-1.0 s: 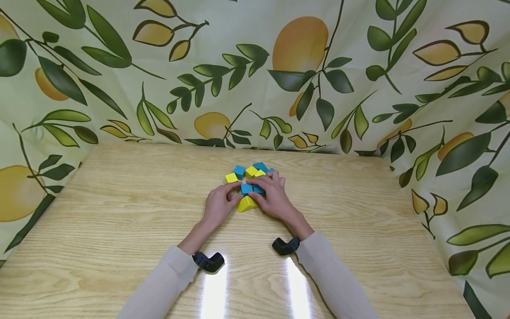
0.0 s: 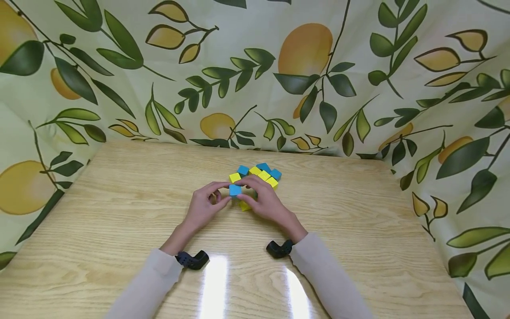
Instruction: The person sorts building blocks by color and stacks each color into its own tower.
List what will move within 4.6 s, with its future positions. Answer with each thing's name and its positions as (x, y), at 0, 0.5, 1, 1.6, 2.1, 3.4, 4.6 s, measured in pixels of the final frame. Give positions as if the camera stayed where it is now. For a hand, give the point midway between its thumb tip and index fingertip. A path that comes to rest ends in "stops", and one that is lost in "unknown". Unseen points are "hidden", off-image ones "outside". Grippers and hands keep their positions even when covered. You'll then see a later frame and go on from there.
blue cube block: (235, 191) (217, 193) (203, 194) (198, 195) stops
left hand: (232, 193) (214, 196) (199, 196) (193, 196) stops
right hand: (237, 191) (219, 194) (205, 193) (200, 194) (200, 195) (231, 190) (263, 187)

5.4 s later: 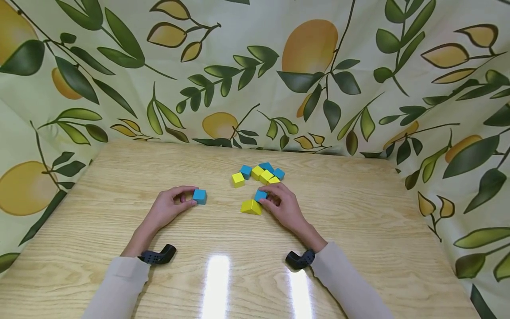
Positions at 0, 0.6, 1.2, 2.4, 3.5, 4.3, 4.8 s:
blue cube block: (261, 196) (263, 198) (263, 195) (221, 187) (212, 196) stops
right hand: (262, 196) (264, 200) (266, 196) (222, 188) (213, 197) stops

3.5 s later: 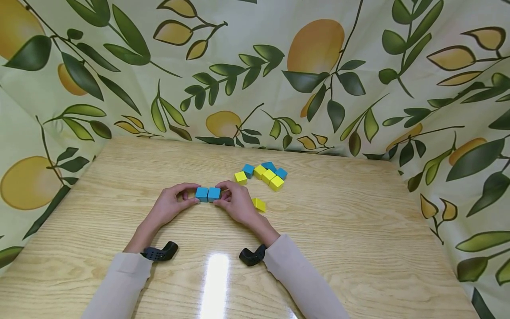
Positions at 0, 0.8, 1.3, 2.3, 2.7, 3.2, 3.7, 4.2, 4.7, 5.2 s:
blue cube block: (281, 174) (281, 174) (281, 174) (281, 174) (281, 174) (282, 174) (282, 173) (285, 172) (284, 164) (273, 162)
right hand: (215, 195) (215, 196) (215, 195) (291, 168) (289, 176) (287, 175) (287, 174) (290, 172) (289, 166) (278, 165)

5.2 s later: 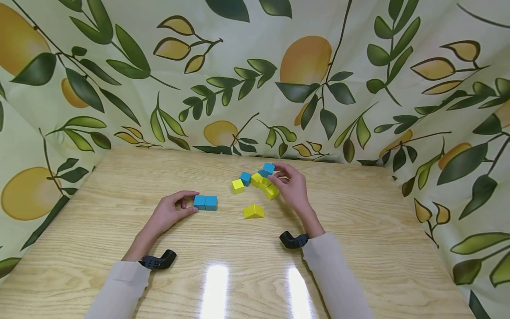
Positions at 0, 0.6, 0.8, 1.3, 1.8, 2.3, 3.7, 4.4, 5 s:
blue cube block: (269, 168) (245, 171) (235, 174) (213, 184) (203, 193) (199, 195) stops
right hand: (273, 171) (250, 172) (240, 175) (216, 185) (206, 193) (202, 196) (202, 197) (202, 196) (219, 181)

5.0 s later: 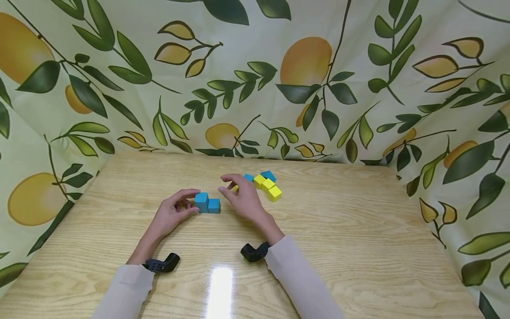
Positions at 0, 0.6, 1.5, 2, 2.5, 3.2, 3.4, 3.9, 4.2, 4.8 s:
blue cube block: (249, 178) (249, 178) (248, 179) (248, 177) (247, 175) (231, 186) (226, 189) (217, 197) (215, 198) (213, 199)
right hand: (221, 183) (249, 174) (250, 179) (250, 177) (248, 174) (231, 185) (227, 188) (217, 196) stops

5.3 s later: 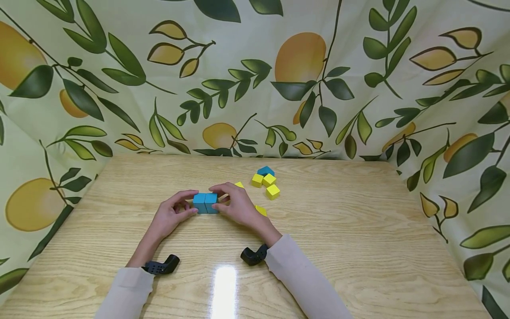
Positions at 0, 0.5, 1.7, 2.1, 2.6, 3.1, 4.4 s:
right hand: (211, 199) (212, 197) (254, 169) (273, 167) (279, 170) (272, 171) (269, 164)

